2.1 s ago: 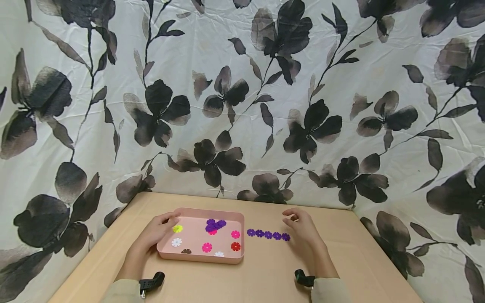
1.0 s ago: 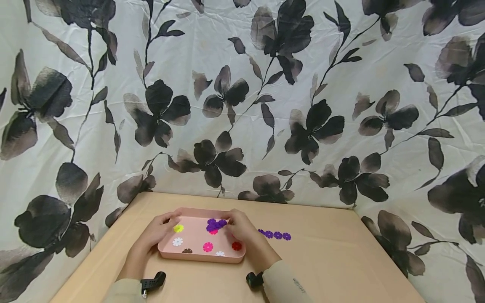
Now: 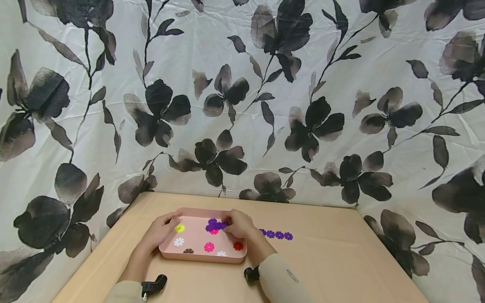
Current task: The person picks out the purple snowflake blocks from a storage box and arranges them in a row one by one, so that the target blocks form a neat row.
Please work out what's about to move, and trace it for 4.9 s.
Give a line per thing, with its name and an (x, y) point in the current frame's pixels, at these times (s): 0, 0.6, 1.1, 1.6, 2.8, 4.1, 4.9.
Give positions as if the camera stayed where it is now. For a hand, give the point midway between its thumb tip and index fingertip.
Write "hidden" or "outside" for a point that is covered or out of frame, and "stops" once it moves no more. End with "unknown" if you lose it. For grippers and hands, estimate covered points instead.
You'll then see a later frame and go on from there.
purple snowflake block: (224, 226) (228, 227) (230, 226) (252, 222) (293, 229) (297, 236) (297, 236)
right hand: (221, 228) (224, 230) (229, 227) (252, 222) (294, 230) (297, 230) (248, 216)

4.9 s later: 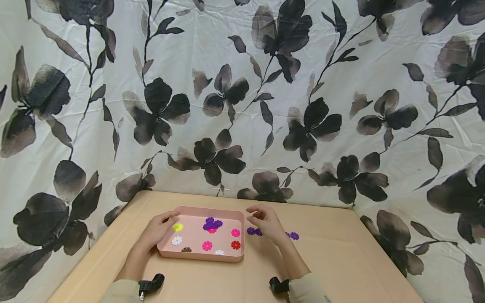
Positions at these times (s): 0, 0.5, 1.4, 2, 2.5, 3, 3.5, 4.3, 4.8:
purple snowflake block: (214, 225) (214, 225) (217, 223) (217, 225) (215, 226) (215, 229) (214, 224) (244, 212) (276, 209)
right hand: (246, 216) (224, 220) (215, 221) (216, 227) (213, 228) (212, 231) (211, 226) (244, 213) (276, 211)

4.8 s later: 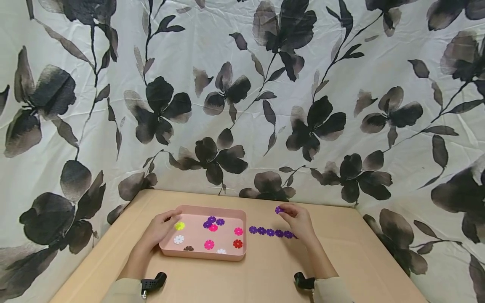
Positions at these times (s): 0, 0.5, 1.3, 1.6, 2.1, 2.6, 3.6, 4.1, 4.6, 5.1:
purple snowflake block: (278, 210) (291, 219) (306, 232) (306, 234) stops
right hand: (278, 211) (292, 220) (306, 234) (306, 237) (304, 236) (303, 234) (262, 212) (240, 215) (221, 219) (216, 223)

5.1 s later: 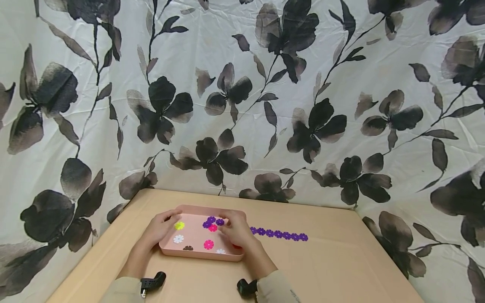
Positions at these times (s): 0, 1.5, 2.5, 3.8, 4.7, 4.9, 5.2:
purple snowflake block: (220, 222) (221, 229) (223, 227) (242, 214) (279, 217) (284, 217) (292, 219)
right hand: (216, 223) (217, 232) (218, 230) (239, 216) (278, 219) (283, 219) (292, 219)

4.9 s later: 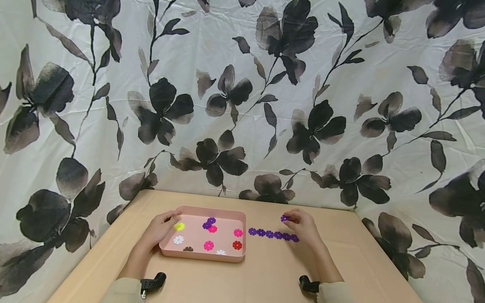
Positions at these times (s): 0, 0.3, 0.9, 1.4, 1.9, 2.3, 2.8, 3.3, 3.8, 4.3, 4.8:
purple snowflake block: (284, 218) (292, 219) (303, 224) (310, 233) (311, 237) stops
right hand: (283, 220) (291, 220) (303, 225) (310, 235) (312, 238) (312, 239) (309, 222) (291, 214) (267, 215) (246, 219) (224, 221)

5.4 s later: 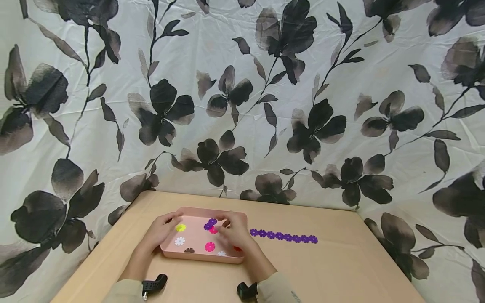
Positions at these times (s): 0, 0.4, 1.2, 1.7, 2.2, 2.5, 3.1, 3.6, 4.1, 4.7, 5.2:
purple snowflake block: (208, 226) (208, 226) (215, 232) (215, 234) (216, 234) (220, 219) (237, 212) (266, 211) (281, 214) (290, 216) (305, 220)
pink snowflake block: (214, 231) (214, 231) (220, 232) stops
right hand: (213, 225) (208, 229) (208, 237) (209, 239) (209, 238) (214, 222) (233, 213) (263, 213) (278, 216) (289, 218) (305, 221)

